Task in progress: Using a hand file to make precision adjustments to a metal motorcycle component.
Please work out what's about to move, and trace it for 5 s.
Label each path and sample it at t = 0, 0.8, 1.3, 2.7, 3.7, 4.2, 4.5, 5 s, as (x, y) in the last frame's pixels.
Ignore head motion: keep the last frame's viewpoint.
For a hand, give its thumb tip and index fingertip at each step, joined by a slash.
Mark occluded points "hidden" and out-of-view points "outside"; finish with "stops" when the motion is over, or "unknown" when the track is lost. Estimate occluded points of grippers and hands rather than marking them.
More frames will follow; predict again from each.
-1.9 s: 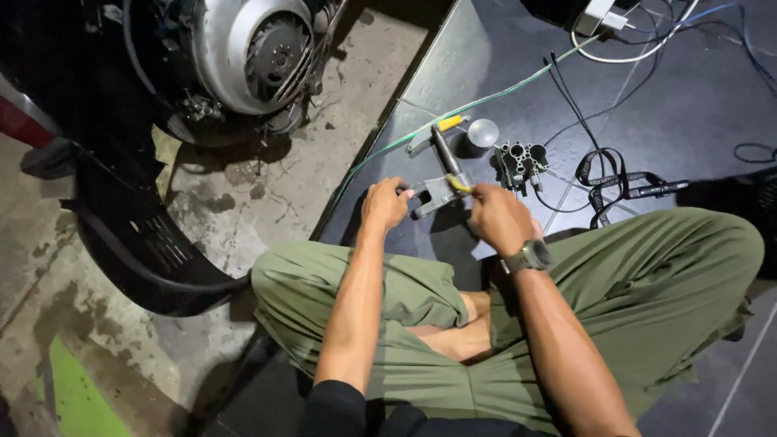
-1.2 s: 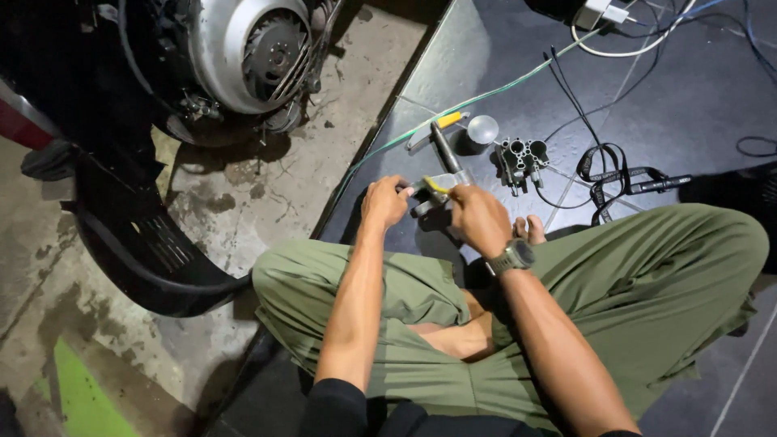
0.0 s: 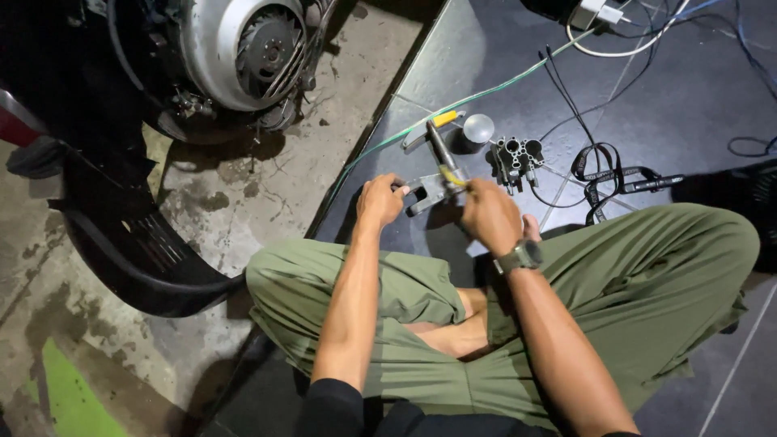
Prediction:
yellow-handled brush: (459, 182) (455, 182) (429, 184) (469, 184) (476, 184) (467, 191) (473, 195) (464, 201)
left hand: (404, 191)/(403, 189) (405, 187)/(403, 185) (407, 195)/(398, 180) (419, 224)/(399, 190) (422, 225)/(396, 189) (424, 215)/(398, 176) (425, 220)/(407, 173) (425, 227)/(414, 179)
right hand: (474, 197)/(468, 193) (468, 196)/(465, 191) (442, 199)/(437, 191) (479, 196)/(474, 190) (489, 203)/(486, 195) (480, 205)/(478, 199) (488, 205)/(487, 200) (470, 205)/(478, 206)

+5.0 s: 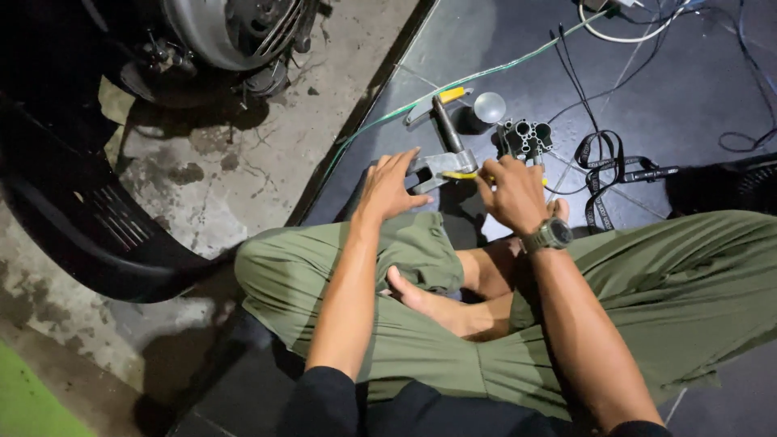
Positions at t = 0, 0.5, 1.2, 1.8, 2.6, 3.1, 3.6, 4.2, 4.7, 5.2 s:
yellow-handled brush: (471, 176) (481, 174) (471, 183) (472, 182) (475, 184) (472, 182) (461, 188) (464, 184) (443, 194) (462, 191)
left hand: (427, 201)/(417, 150) (421, 205)/(412, 154) (425, 204)/(415, 159) (426, 208)/(420, 164) (428, 207)/(425, 166) (425, 207)/(423, 166) (426, 208)/(421, 168) (411, 173)/(416, 163) (407, 171)/(410, 164) (407, 172)/(411, 168)
right hand: (477, 180)/(486, 182) (492, 175)/(501, 176) (478, 184)/(487, 187) (477, 182)/(487, 187) (480, 182)/(489, 191) (477, 183)/(488, 191) (462, 189)/(473, 193) (470, 185)/(480, 187) (445, 197)/(455, 198) (468, 193)/(475, 195)

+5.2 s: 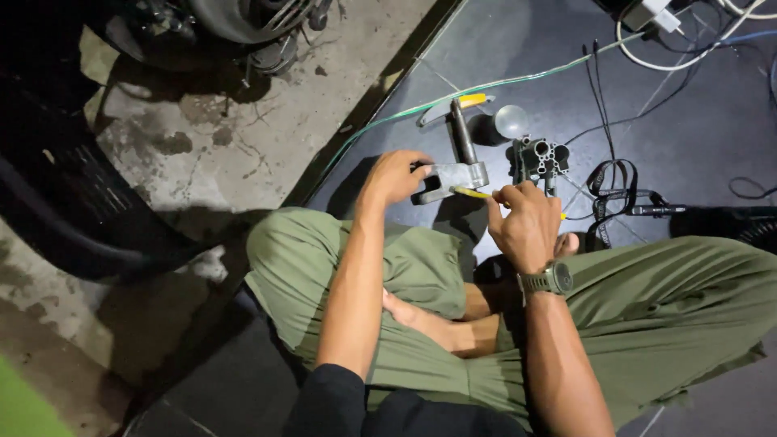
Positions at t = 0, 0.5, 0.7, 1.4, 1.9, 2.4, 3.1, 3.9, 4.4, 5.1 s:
yellow-handled brush: (483, 197) (474, 200) (482, 198) (471, 201) (491, 197) (483, 199) (480, 205) (461, 215) (469, 210) (470, 209)
right hand: (489, 200)/(496, 202) (481, 205)/(487, 207) (488, 200)/(495, 204) (477, 205)/(484, 207) (498, 200)/(504, 205) (488, 202)/(496, 206) (489, 210)/(496, 215) (465, 224)/(472, 231) (473, 223)/(479, 229) (475, 219)/(479, 225)

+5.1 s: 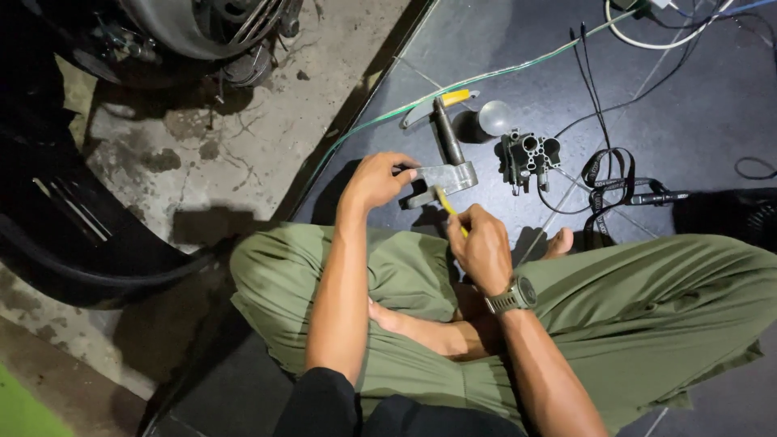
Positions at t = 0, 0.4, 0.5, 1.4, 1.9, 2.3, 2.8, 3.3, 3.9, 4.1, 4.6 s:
yellow-handled brush: (449, 209) (451, 208) (443, 211) (450, 207) (436, 215) (443, 210) (446, 210) (443, 211) (471, 199) (475, 200) (458, 206)
right hand: (454, 220)/(460, 225) (452, 220)/(458, 226) (447, 222)/(453, 227) (453, 218)/(458, 225) (441, 225)/(449, 231) (447, 221)/(453, 228) (449, 219)/(457, 225) (447, 221)/(454, 227) (475, 210)/(479, 216) (478, 209)/(486, 215) (463, 217)/(469, 222)

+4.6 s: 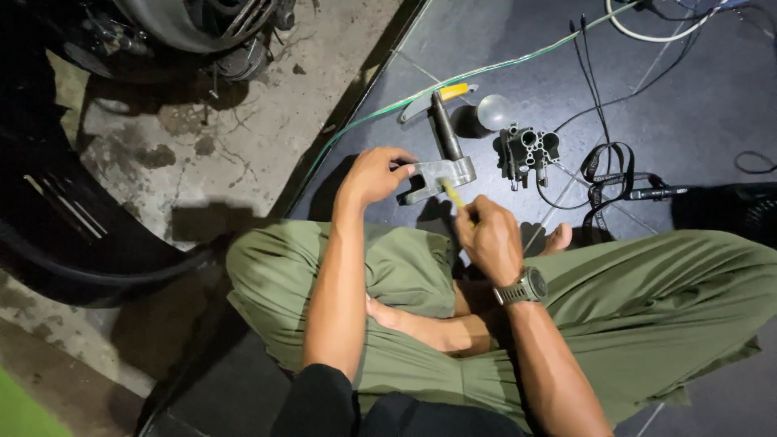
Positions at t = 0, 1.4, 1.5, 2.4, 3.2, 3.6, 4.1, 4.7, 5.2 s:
right hand: (462, 212)/(469, 218) (463, 218)/(473, 225) (477, 213)/(484, 219) (456, 214)/(462, 217) (458, 212)/(464, 215) (458, 209)/(465, 212) (458, 206)/(465, 209) (471, 210)/(475, 210) (468, 206)/(473, 207)

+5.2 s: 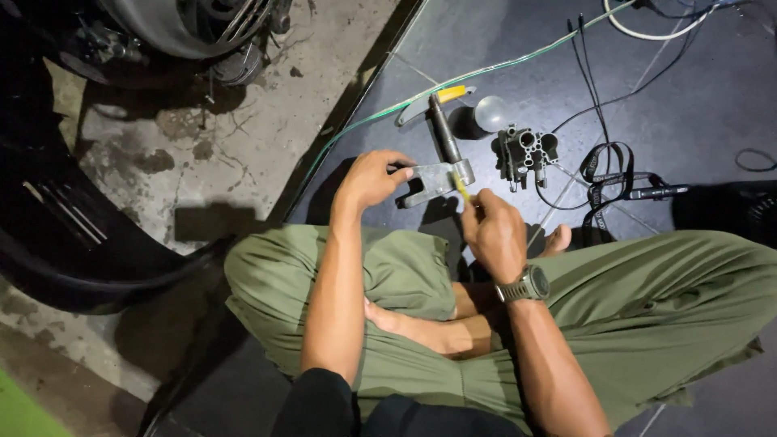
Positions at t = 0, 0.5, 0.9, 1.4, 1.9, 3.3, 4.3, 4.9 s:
yellow-handled brush: (464, 192) (477, 187) (469, 187) (461, 184) (469, 179) (463, 179) (452, 178) (451, 173)
right hand: (468, 206)/(473, 206) (482, 198)/(487, 199) (473, 198)/(478, 197) (468, 197)/(471, 194) (472, 193)/(473, 190) (470, 198)/(467, 193) (458, 201)/(456, 197) (458, 196)/(456, 192)

